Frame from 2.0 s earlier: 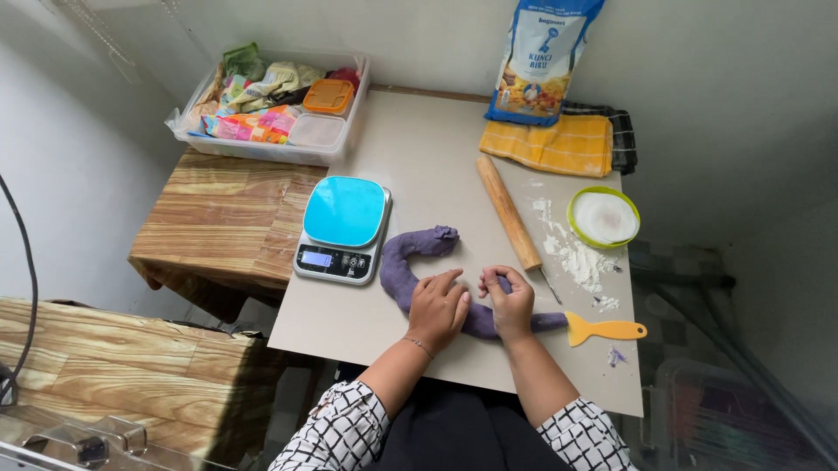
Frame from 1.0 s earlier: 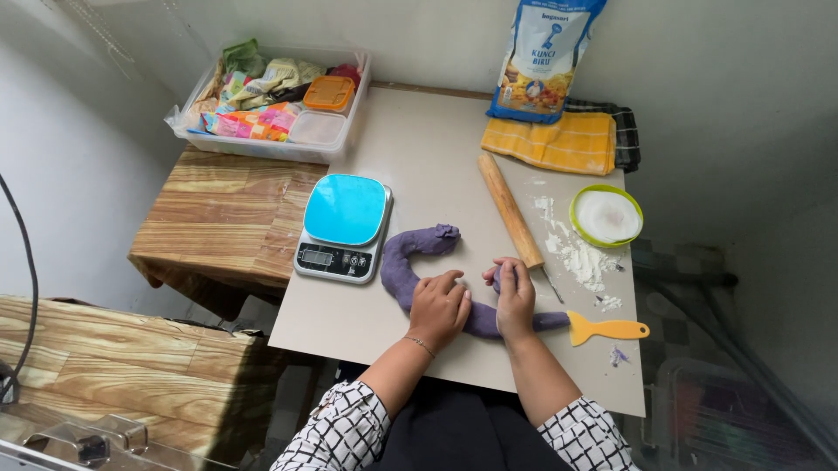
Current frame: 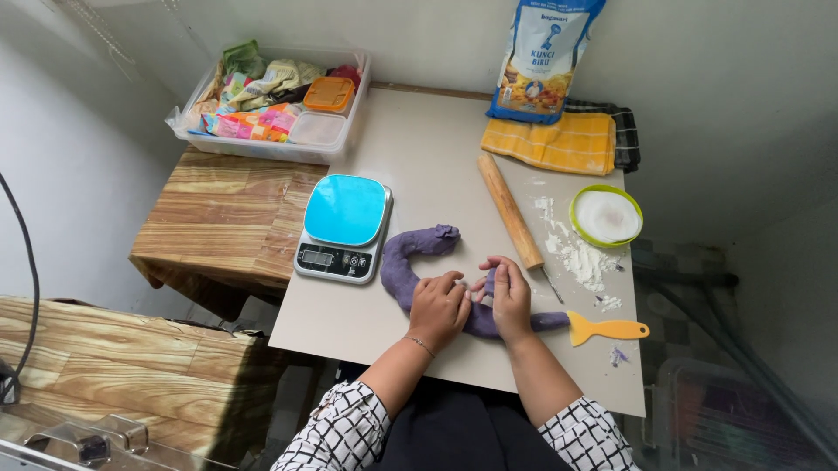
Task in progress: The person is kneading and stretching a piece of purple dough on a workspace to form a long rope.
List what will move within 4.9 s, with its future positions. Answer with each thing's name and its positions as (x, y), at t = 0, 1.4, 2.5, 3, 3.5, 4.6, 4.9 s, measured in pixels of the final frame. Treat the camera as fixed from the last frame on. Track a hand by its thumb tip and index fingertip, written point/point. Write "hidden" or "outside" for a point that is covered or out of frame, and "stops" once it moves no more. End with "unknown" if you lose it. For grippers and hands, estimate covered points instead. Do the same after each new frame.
small purple dough ball: (495, 281) (500, 283) (468, 272) (467, 267) (463, 270) (470, 274) (484, 278)
left hand: (468, 292)/(463, 295) (467, 293)/(465, 291) (472, 267)/(475, 252) (460, 261)/(470, 247) (451, 259)/(465, 250) (468, 270)/(471, 262) (469, 269)/(473, 274)
right hand: (506, 265)/(490, 259) (494, 268)/(490, 272) (545, 261)/(576, 252) (491, 280)/(505, 253) (459, 293)/(468, 262) (484, 286)/(472, 270) (463, 287)/(473, 264)

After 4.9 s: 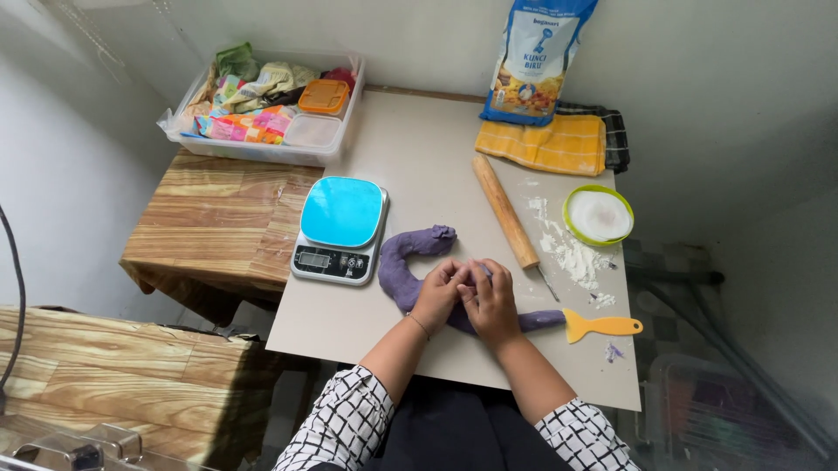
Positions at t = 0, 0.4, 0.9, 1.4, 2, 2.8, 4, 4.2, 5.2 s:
small purple dough ball: (481, 276) (498, 285) (496, 284) (509, 284) (514, 282) (506, 271) stops
left hand: (465, 268)/(469, 273) (464, 269)/(476, 268) (464, 272)/(476, 267) (437, 283)/(437, 274) (433, 281)/(428, 280) stops
right hand: (460, 285)/(470, 262) (489, 277)/(496, 275) (480, 273)/(484, 272) (500, 266)/(496, 276) (504, 265)/(502, 289) (484, 275)/(503, 261) (485, 271)/(494, 260) (478, 266)/(490, 270) (483, 271)/(502, 256)

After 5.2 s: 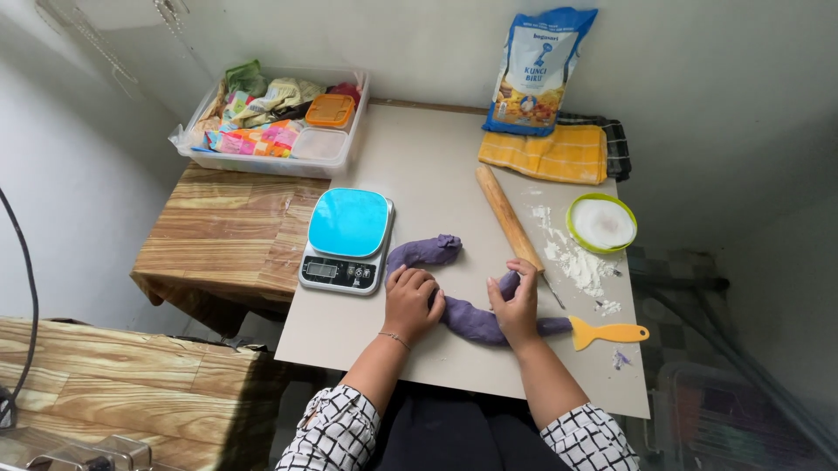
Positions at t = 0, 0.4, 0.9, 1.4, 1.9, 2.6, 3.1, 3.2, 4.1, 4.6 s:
small purple dough ball: (509, 284) (517, 291) (513, 294) (515, 298) (505, 286) (509, 298) (513, 294) (508, 279) (494, 251) (493, 254)
left hand: (440, 292)/(435, 293) (440, 293)/(435, 294) (440, 292)/(435, 294) (440, 292)/(435, 294) (440, 293)/(435, 294) (440, 293)/(435, 294) (440, 292)/(435, 294) (440, 292)/(435, 294) (441, 289)/(437, 291) (454, 290)/(459, 276)
right hand: (491, 281)/(511, 266) (507, 274)/(500, 270) (490, 277)/(494, 284) (502, 277)/(502, 306) (494, 281)/(499, 265) (486, 281)/(490, 288) (498, 276)/(504, 296) (505, 277)/(500, 269) (491, 222)/(490, 239) (494, 234)/(488, 248)

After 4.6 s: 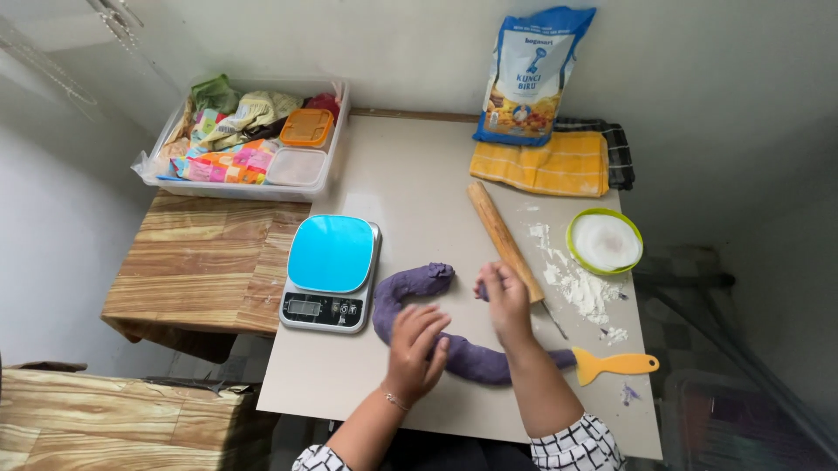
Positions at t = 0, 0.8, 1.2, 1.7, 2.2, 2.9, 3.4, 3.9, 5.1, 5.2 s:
small purple dough ball: (486, 288) (444, 323) (442, 322) (438, 331) (442, 329) (448, 325) (454, 344) (520, 323) stops
left hand: (443, 338)/(449, 321) (457, 321)/(456, 300) (423, 304)/(452, 294) (431, 310)/(453, 299) (434, 312)/(453, 298) (417, 310)/(457, 297) (405, 311)/(444, 291) (429, 331)/(438, 296) (432, 332)/(429, 331) (432, 332)/(429, 331)
right hand: (486, 265)/(480, 280) (539, 293)/(569, 283) (507, 311)/(535, 278) (433, 357)/(434, 323) (431, 349)/(443, 324) (463, 326)/(458, 308) (436, 346)/(446, 320) (513, 310)/(510, 306) (488, 316)/(509, 300) (491, 315)/(510, 300)

